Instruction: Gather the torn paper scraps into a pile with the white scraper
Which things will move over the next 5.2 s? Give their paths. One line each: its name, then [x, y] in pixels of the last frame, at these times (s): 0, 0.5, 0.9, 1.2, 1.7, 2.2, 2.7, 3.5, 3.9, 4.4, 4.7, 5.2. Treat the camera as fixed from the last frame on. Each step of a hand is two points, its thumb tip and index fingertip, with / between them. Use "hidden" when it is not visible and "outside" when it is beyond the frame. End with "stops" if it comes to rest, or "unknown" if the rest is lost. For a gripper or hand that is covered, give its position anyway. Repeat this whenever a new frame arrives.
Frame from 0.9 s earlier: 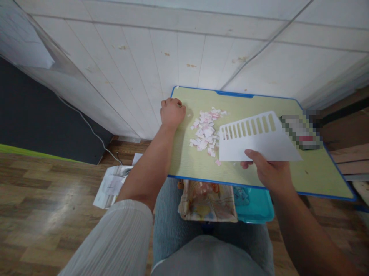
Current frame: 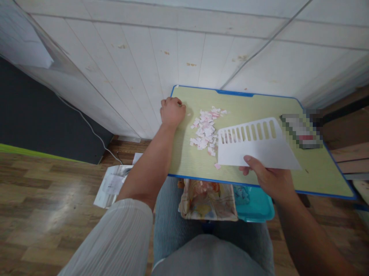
white slotted plastic scraper: [254, 145] [262, 139] [270, 142] [266, 144] [251, 151] [248, 157] [261, 155] [261, 160] [267, 160] [256, 156] [251, 142] [257, 142]
right hand: [243, 155]/[247, 172] [247, 151]/[252, 168] [255, 150]/[257, 162] [251, 153]/[252, 168] [241, 160]/[246, 178] [239, 167]/[245, 186] [250, 163]/[252, 174] [254, 167]/[255, 183] [257, 169]/[258, 186] [248, 165]/[249, 181] [240, 150]/[239, 161] [244, 150]/[246, 162]

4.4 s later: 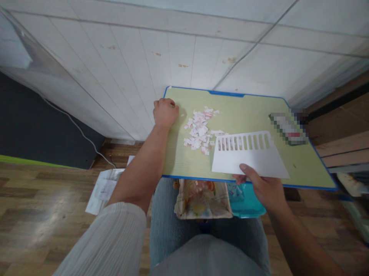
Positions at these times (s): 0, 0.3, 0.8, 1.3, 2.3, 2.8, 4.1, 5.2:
white slotted plastic scraper: [247, 154] [243, 141] [248, 140] [257, 144] [246, 134] [246, 141] [245, 150] [279, 151]
right hand: [240, 163]/[242, 179] [232, 148]/[232, 159] [236, 148]/[238, 160] [244, 154]/[248, 169] [234, 144]/[235, 154] [235, 150]/[237, 162] [235, 159]/[240, 177] [265, 158]/[271, 160]

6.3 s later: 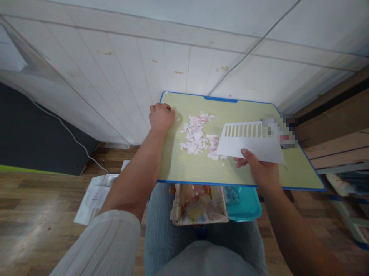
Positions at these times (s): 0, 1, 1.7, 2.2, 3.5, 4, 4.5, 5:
white slotted plastic scraper: [251, 141] [266, 147] [269, 147] [267, 155] [267, 154] [267, 156] [260, 164] [255, 160]
right hand: [242, 148]/[243, 157] [253, 154]/[254, 159] [255, 153]/[256, 157] [255, 164]/[255, 177] [256, 162]/[256, 172] [257, 164]/[257, 176] [248, 173]/[251, 186] [245, 167]/[246, 182]

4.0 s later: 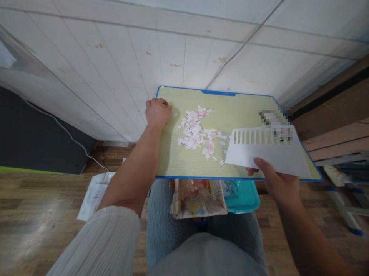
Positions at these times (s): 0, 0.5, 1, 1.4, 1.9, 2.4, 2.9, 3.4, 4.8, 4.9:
white slotted plastic scraper: [266, 150] [258, 157] [254, 153] [252, 156] [253, 158] [253, 149] [247, 155] [237, 149] [249, 147] [255, 146]
right hand: [255, 158]/[255, 169] [246, 166]/[250, 179] [244, 161]/[245, 176] [241, 166]/[243, 177] [242, 169]/[243, 181] [241, 157]/[240, 170] [237, 164]/[239, 176] [231, 158]/[232, 176] [239, 155]/[239, 169] [245, 154]/[245, 164]

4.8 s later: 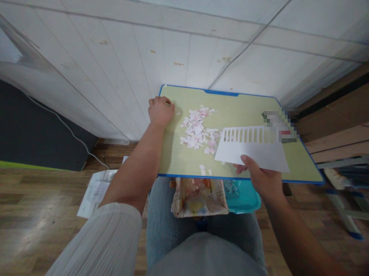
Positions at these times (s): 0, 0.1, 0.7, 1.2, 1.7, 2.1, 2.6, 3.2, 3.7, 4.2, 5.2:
white slotted plastic scraper: [251, 147] [257, 146] [273, 149] [262, 141] [274, 153] [251, 155] [247, 154] [247, 152] [250, 154] [284, 157] [290, 167]
right hand: [241, 155]/[241, 169] [247, 154]/[247, 164] [261, 157]/[263, 164] [250, 149]/[250, 157] [261, 161]/[260, 169] [241, 165]/[243, 178] [237, 165]/[239, 177] [236, 161]/[238, 175] [240, 162]/[247, 175] [269, 166]/[273, 177] [275, 174]/[276, 184]

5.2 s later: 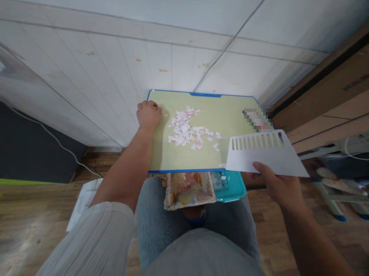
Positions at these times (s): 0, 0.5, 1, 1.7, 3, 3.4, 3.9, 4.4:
white slotted plastic scraper: [263, 154] [264, 160] [262, 158] [247, 149] [241, 156] [238, 153] [252, 130] [245, 132]
left hand: [160, 108]/[158, 107] [160, 133]/[160, 127] [142, 173]/[139, 162] [144, 175]/[142, 162] [161, 109]/[158, 102] stops
right hand: [252, 162]/[254, 170] [251, 164]/[252, 165] [254, 162]/[253, 161] [241, 153]/[239, 155] [232, 161]/[234, 167] [230, 161]/[232, 173] [243, 135]/[248, 133] [238, 137]/[240, 138]

